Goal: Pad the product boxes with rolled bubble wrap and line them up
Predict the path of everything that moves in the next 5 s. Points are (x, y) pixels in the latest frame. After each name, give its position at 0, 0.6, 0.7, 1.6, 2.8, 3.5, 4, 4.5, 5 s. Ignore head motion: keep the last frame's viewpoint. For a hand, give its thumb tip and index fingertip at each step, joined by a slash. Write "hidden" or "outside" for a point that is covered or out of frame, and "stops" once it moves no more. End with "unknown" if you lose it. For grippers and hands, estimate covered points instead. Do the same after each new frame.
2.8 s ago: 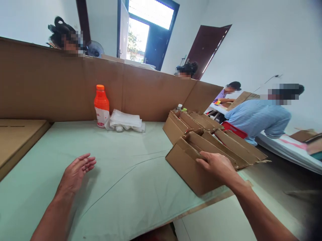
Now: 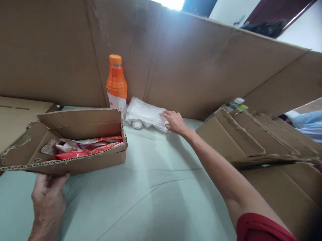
open cardboard box of red and white snack packets: (73, 144) (73, 144) (73, 144) (74, 150) stops
bubble wrap sheet: (147, 112) (149, 116) (154, 126) (142, 193) outside outside outside outside (116, 224)
left hand: (71, 170)/(59, 167) (70, 168)/(57, 167) (66, 169)/(49, 166) outside/(133, 223) outside outside/(124, 227) outside/(121, 215) outside/(115, 208) outside/(114, 223)
right hand: (167, 123)/(159, 114) (172, 119)/(165, 117) (171, 139)/(165, 138) (148, 229)/(138, 220) outside outside outside/(144, 239) outside/(130, 234) (128, 236)/(132, 208)

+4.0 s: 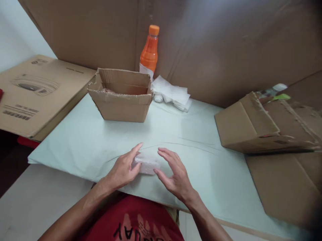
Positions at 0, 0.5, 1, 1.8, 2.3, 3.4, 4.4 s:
open cardboard box of red and white snack packets: (122, 96) (122, 96) (122, 96) (122, 96) (126, 94) (128, 96) (144, 126)
bubble wrap sheet: (145, 165) (143, 164) (139, 147) (160, 110) (125, 87) (124, 91) (143, 118)
left hand: (138, 163)/(142, 144) (138, 159)/(138, 142) (134, 152)/(137, 148) (105, 103)/(97, 79) (109, 110)/(110, 102) (108, 112)/(94, 91) (121, 159)/(115, 141)
right hand: (157, 168)/(157, 151) (146, 162)/(146, 155) (146, 152)/(150, 142) (157, 117)/(158, 118) (132, 89)/(131, 89) (131, 93)/(133, 93) (164, 133)/(165, 126)

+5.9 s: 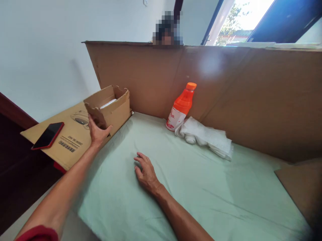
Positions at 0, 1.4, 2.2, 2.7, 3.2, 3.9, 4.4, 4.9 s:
open cardboard box of red and white snack packets: (109, 110) hidden (130, 110) stops
open cardboard box with two red snack bags: (304, 191) (304, 191) (270, 194) (192, 227) (167, 165) (152, 151) (154, 150) (160, 150)
bubble wrap sheet: hidden (213, 140) (213, 140) (213, 140) (213, 140) (213, 140) (247, 185) (247, 217)
left hand: (111, 126)/(90, 114) (138, 182)/(138, 166) outside/(183, 227) outside/(171, 225) (169, 202)/(161, 187) (162, 175)/(153, 165) (163, 175)/(153, 165) (164, 174)/(155, 161)
right hand: (138, 169)/(133, 160) (156, 199)/(156, 195) outside outside (219, 222)/(219, 212) (234, 171)/(222, 163) (253, 219)/(247, 219) (241, 192)/(234, 184)

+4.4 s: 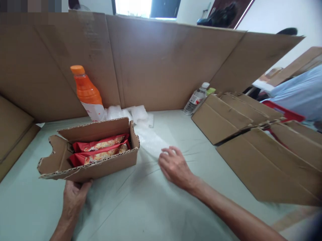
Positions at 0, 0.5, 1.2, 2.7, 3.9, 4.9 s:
bubble wrap sheet: (150, 141) (183, 198) stops
bubble wrap sheet: (137, 114) (137, 114) (155, 104) (177, 187) stops
bubble wrap sheet: hidden hidden (155, 104) (157, 107) (159, 136) (194, 153)
left hand: (92, 177)/(80, 173) (91, 176)/(80, 169) (92, 176)/(82, 167) (122, 214)/(128, 200) (151, 220)/(151, 201) (169, 169)/(167, 158)
right hand: (160, 161)/(159, 163) (153, 147)/(149, 143) (156, 98)/(156, 97) (162, 109)/(161, 105) (169, 129)/(174, 126) (190, 133)/(191, 129)

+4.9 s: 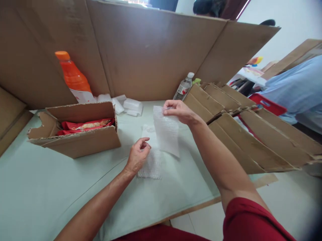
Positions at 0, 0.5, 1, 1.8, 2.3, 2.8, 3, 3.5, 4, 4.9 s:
bubble wrap sheet: (150, 165) (150, 165) (150, 165) (150, 165) (143, 183) (145, 157) (145, 152) (143, 154) (136, 164) (136, 173)
bubble wrap sheet: (150, 159) (150, 159) (150, 159) (150, 159) (144, 177) (146, 155) (145, 150) (143, 151) (137, 161) (138, 171)
bubble wrap sheet: (167, 131) (160, 133) (153, 132) (151, 136) (146, 144) (146, 141) (146, 142) (144, 146) (140, 155) (141, 167)
left hand: (148, 147)/(149, 139) (153, 140)/(151, 133) (146, 140)/(144, 131) (146, 150)/(149, 148) (138, 165)/(144, 160) (139, 160)/(139, 146) (139, 155)/(139, 142) (137, 171)/(143, 160) (135, 170)/(136, 158) (132, 173)/(130, 161)
right hand: (163, 114)/(166, 111) (164, 113)/(168, 111) (154, 114)/(155, 114) (153, 136)/(148, 133) (155, 196)/(149, 195) (154, 150)/(152, 147) (153, 164)/(150, 158) (153, 166)/(146, 164) (151, 181)/(144, 176) (145, 183)/(140, 174)

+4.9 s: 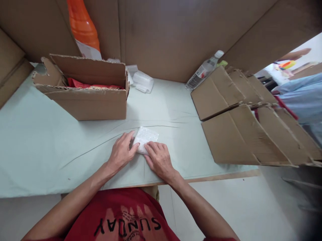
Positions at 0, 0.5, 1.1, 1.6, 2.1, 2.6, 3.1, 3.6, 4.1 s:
open cardboard box with two red snack bags: (87, 89) (87, 89) (87, 89) (87, 89) (87, 89) (93, 88) (95, 92) (98, 90) (102, 90)
bubble wrap sheet: (145, 140) (139, 151) (132, 147) (139, 142) (125, 150) (139, 62) (114, 104) (105, 102) (109, 96)
bubble wrap sheet: (145, 140) (139, 151) (132, 147) (139, 142) (125, 150) (138, 61) (114, 104) (105, 102) (109, 96)
bubble wrap sheet: (145, 140) (139, 151) (132, 147) (138, 142) (124, 150) (136, 59) (112, 103) (104, 101) (109, 96)
left hand: (136, 143)/(135, 133) (139, 155)/(139, 144) (127, 150)/(127, 138) (128, 155)/(135, 139) (119, 150)/(122, 143) (69, 104)/(76, 95) (69, 108)/(76, 104) (69, 106)/(76, 100) (68, 110)/(49, 92)
right hand: (146, 154)/(143, 146) (142, 154)/(139, 153) (139, 154)/(139, 147) (132, 145)/(133, 136) (124, 150)/(125, 144) (124, 54)/(130, 43) (115, 97)/(108, 101) (110, 95)/(104, 101) (133, 106)/(134, 98)

